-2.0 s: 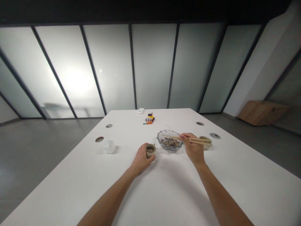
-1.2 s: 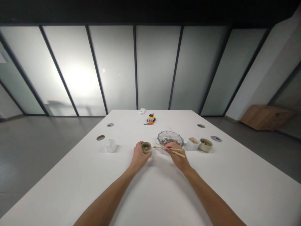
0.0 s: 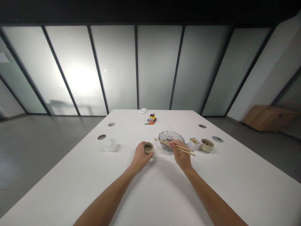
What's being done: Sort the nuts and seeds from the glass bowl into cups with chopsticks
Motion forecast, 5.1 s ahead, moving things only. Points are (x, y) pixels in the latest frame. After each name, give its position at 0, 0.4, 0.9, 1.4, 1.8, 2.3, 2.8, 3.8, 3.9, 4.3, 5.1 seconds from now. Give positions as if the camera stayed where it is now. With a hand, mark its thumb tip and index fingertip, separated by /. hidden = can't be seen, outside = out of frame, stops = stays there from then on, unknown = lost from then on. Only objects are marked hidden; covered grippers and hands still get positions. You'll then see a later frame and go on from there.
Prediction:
wooden chopsticks: (175, 146) (189, 142) (188, 143) (189, 141) (193, 140) (188, 144) (186, 144) (190, 142) (190, 143) (186, 144) (191, 141)
right hand: (171, 143)/(169, 146) (184, 137)/(183, 139) (182, 139)/(181, 142) (184, 136)/(181, 139) (187, 135)/(186, 137) (182, 140)/(181, 143) (181, 140)/(181, 143) (182, 138)/(182, 141) (182, 139)/(182, 141) (181, 140)/(179, 143) (184, 136)/(184, 139)

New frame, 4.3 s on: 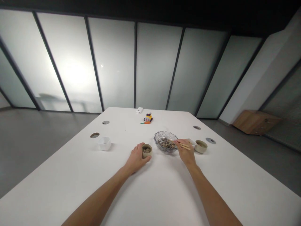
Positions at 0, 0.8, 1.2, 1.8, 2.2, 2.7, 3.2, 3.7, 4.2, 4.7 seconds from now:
wooden chopsticks: (181, 145) (185, 142) (184, 143) (187, 142) (184, 142) (183, 145) (185, 142) (186, 142) (182, 144) (184, 144)
right hand: (176, 141)/(174, 144) (180, 137)/(179, 140) (178, 139)/(177, 143) (182, 136)/(180, 139) (177, 137)/(175, 141) (176, 141)/(174, 144) (179, 137)/(178, 140) (181, 136)/(179, 140) (177, 140)/(176, 143) (179, 139)/(177, 143)

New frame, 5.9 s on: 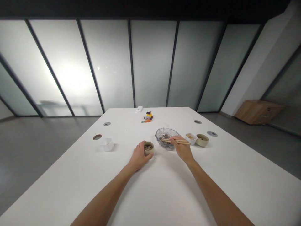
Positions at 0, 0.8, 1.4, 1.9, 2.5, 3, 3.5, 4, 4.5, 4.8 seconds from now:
wooden chopsticks: (174, 141) (178, 138) (181, 139) (184, 137) (180, 139) (176, 141) (176, 141) (180, 139) (179, 139) (177, 141)
right hand: (170, 138)/(169, 141) (174, 134)/(172, 138) (175, 136)/(174, 140) (179, 132)/(178, 137) (176, 134)/(174, 138) (172, 137)/(170, 141) (172, 139)/(170, 140) (174, 135)/(173, 138) (175, 135)/(173, 139) (172, 137)/(170, 141)

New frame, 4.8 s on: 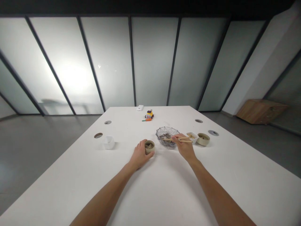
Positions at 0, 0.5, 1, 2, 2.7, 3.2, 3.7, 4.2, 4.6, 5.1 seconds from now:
wooden chopsticks: (178, 140) (180, 138) (182, 139) (176, 137) (177, 140) (176, 140) (176, 137) (179, 139) (181, 138) (184, 136)
right hand: (173, 136)/(171, 140) (175, 135)/(173, 139) (175, 135)/(173, 138) (175, 133)/(173, 136) (173, 137)/(171, 140) (172, 138)/(170, 140) (176, 133)/(173, 136) (175, 135)/(173, 139) (176, 134)/(175, 138) (180, 131)/(177, 135)

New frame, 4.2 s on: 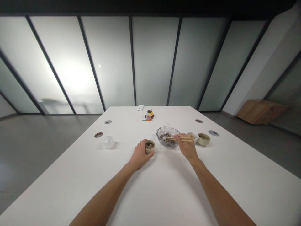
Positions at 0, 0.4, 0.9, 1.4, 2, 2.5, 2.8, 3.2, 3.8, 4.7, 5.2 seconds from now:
wooden chopsticks: (179, 139) (181, 138) (184, 137) (183, 138) (181, 138) (183, 137) (183, 136) (185, 138) (188, 137) (184, 138) (188, 137)
right hand: (175, 135)/(173, 139) (176, 134)/(175, 138) (180, 131)/(177, 135) (178, 132)/(177, 136) (175, 135)/(174, 139) (178, 132)/(176, 135) (178, 132)/(177, 135) (177, 134)/(177, 138) (181, 132)/(180, 135) (178, 135)/(178, 139) (182, 132)/(181, 136)

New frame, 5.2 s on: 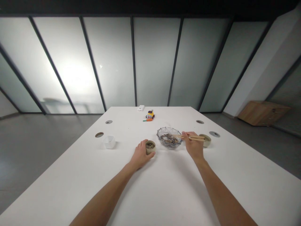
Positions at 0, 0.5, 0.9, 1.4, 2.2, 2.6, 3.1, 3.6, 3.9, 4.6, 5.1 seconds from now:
wooden chopsticks: (189, 137) (184, 138) (183, 139) (184, 139) (183, 137) (172, 144) (168, 148) (176, 142) (180, 141) (180, 141) (185, 138)
small beige ceramic cup: (150, 148) (150, 147) (150, 147) (150, 148) (150, 148) (144, 143) (144, 143) (146, 145) (149, 147) stops
left hand: (153, 153)/(149, 141) (153, 153)/(149, 141) (153, 153)/(149, 141) (153, 153)/(149, 141) (153, 153)/(149, 142) (148, 147)/(142, 138) (148, 146)/(141, 138) (149, 149)/(144, 139) (152, 153)/(148, 141) stops
right hand: (183, 132)/(182, 136) (179, 133)/(176, 136) (177, 135)/(176, 138) (179, 135)/(177, 138) (180, 131)/(177, 136) (167, 140)/(166, 144) (162, 144)/(162, 148) (170, 138)/(168, 142) (175, 136)/(172, 139) (175, 137)/(173, 140) (180, 133)/(178, 136)

